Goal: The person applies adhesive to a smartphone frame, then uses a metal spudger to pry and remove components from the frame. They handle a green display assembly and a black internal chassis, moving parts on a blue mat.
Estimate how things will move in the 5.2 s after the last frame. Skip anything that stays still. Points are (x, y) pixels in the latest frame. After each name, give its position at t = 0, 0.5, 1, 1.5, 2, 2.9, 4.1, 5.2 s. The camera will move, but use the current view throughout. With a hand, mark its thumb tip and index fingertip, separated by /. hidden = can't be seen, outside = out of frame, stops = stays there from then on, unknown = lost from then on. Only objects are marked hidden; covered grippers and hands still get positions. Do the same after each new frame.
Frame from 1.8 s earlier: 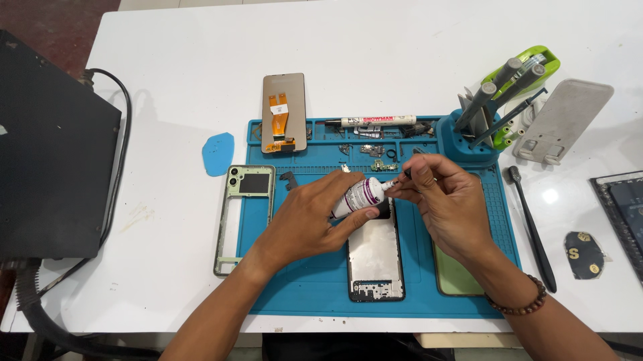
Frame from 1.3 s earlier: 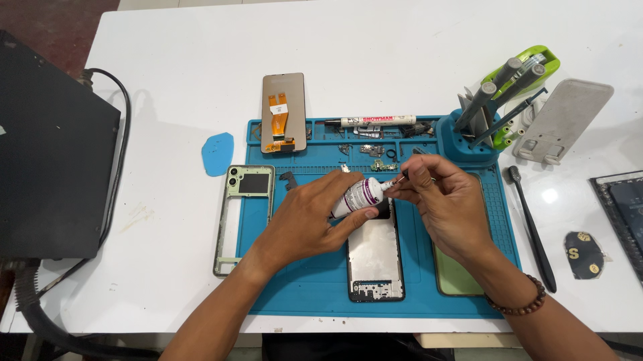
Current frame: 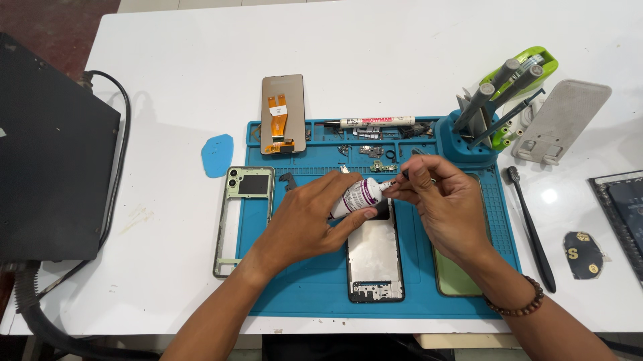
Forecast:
white and purple glue tube: (355, 198) (355, 197) (355, 198) (356, 197) (357, 200) (366, 199) (234, 126) (237, 134)
black glue cap: (404, 175) (404, 175) (403, 177) (397, 184) (391, 191) hidden (233, 98) (243, 97)
left hand: (373, 217)/(360, 182) (374, 218)/(360, 180) (374, 218)/(360, 182) (373, 215)/(357, 180) (368, 218)/(356, 182) (359, 205)/(366, 179) (245, 129)/(227, 122) (271, 244)/(219, 200)
right hand: (417, 168)/(402, 170) (416, 169)/(400, 170) (417, 169)/(401, 171) (398, 183)/(391, 175) (394, 194)/(397, 189) (397, 180)/(405, 208) (404, 159)/(411, 182) (411, 170)/(421, 179)

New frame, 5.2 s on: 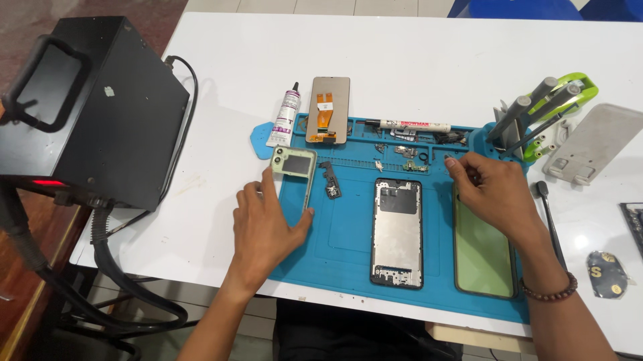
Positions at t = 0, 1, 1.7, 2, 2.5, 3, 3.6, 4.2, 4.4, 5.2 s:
light green hollow phone frame: (290, 193) (416, 152) (422, 134) (414, 136) (409, 145) (408, 146) (404, 150) (342, 163) (340, 165) (331, 169)
left hand: (309, 215)/(269, 169) (387, 145)/(395, 130) (393, 160)/(378, 124) (397, 166)/(370, 132) (405, 167)/(360, 117) (407, 169)/(358, 120) (393, 194)/(373, 129) (360, 192)/(313, 171) (362, 196)/(314, 177) (380, 222)/(362, 197)
right hand: (449, 165)/(456, 176) (451, 163)/(457, 126) (477, 145)/(477, 125) (460, 153)/(464, 143) (447, 165)/(455, 155) (443, 168)/(453, 157) (461, 156)/(449, 139) (454, 180)/(446, 172) (455, 182)/(443, 174) (442, 201)/(429, 183)

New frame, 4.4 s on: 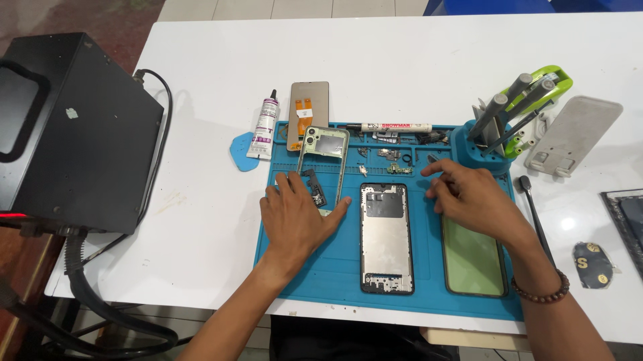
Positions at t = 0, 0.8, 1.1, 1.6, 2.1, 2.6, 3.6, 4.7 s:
light green hollow phone frame: (321, 172) (312, 177) (312, 177) (312, 177) (312, 177) (312, 174) (380, 190) (372, 193)
black and silver phone chassis: (386, 238) (386, 238) (398, 230) (459, 223) stops
metal spudger: (517, 126) (517, 126) (517, 126) (517, 126) (517, 126) (525, 113) (514, 122) (398, 148)
left hand: (345, 202)/(296, 186) (363, 229)/(345, 204) (375, 226)/(360, 199) (441, 216)/(427, 194) (443, 222)/(421, 198) (343, 209)/(286, 162) (373, 231)/(355, 174) (351, 244)/(340, 189)
right hand: (435, 184)/(424, 175) (424, 203)/(411, 186) (440, 190)/(430, 176) (506, 189)/(500, 176) (506, 189)/(502, 178) (462, 128)/(480, 130) (483, 139)/(493, 136) (377, 154)/(389, 150)

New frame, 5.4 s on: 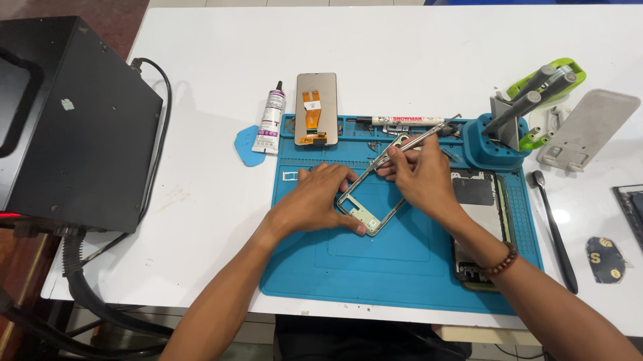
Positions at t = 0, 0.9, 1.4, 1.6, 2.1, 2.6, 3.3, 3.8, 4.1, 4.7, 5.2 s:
metal spudger: (414, 141) (414, 136) (405, 141) (400, 144) (398, 146) (392, 151) (379, 160) (367, 164) (370, 164) (363, 161) (382, 162)
right hand: (392, 148)/(407, 149) (390, 145)/(405, 145) (383, 154)/(397, 149) (378, 157)/(391, 154) (379, 159)/(391, 155) (374, 163)/(387, 159) (365, 172)/(381, 167) (351, 181)/(367, 173) (352, 183)/(367, 178) (350, 181)/(363, 174) (371, 178)/(376, 171)

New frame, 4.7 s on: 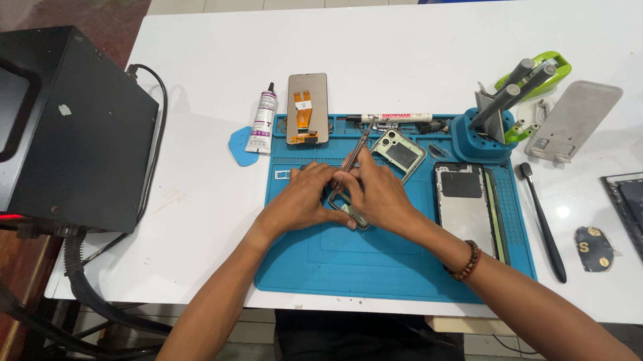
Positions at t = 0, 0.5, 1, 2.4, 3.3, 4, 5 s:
metal spudger: (353, 157) (371, 158) (400, 131) (376, 136) (396, 120) (412, 110) (381, 133)
right hand: (340, 177)/(353, 170) (360, 174)/(365, 167) (379, 142)/(389, 137) (361, 153)/(373, 141) (380, 135)/(392, 124) (392, 121)/(408, 121) (366, 148)/(374, 144)

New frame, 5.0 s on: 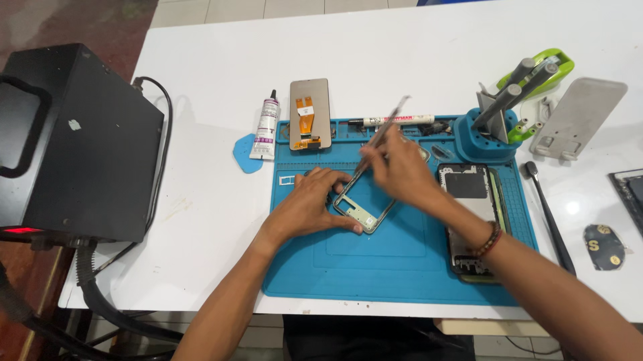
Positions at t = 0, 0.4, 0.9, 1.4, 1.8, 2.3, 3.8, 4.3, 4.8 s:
light green hollow phone frame: (380, 185) (378, 186) (379, 185) (379, 184) (382, 185) (378, 185) (375, 182) (370, 159) (374, 167)
metal spudger: (380, 136) (398, 132) (393, 127) (375, 141) (425, 110) (424, 118) stops
left hand: (358, 239)/(347, 186) (358, 240)/(346, 188) (358, 239)/(346, 189) (357, 240)/(346, 187) (357, 241)/(346, 186) (349, 189)/(346, 186) (346, 184)/(341, 181) (334, 158)/(334, 149) (348, 157)/(346, 162)
right hand: (365, 151)/(374, 147) (380, 145)/(392, 137) (375, 144)/(390, 139) (358, 161)/(372, 153) (420, 131)/(429, 132) (394, 160)/(388, 143) (387, 143)/(398, 145) (418, 151)/(421, 130) (428, 154)/(423, 137)

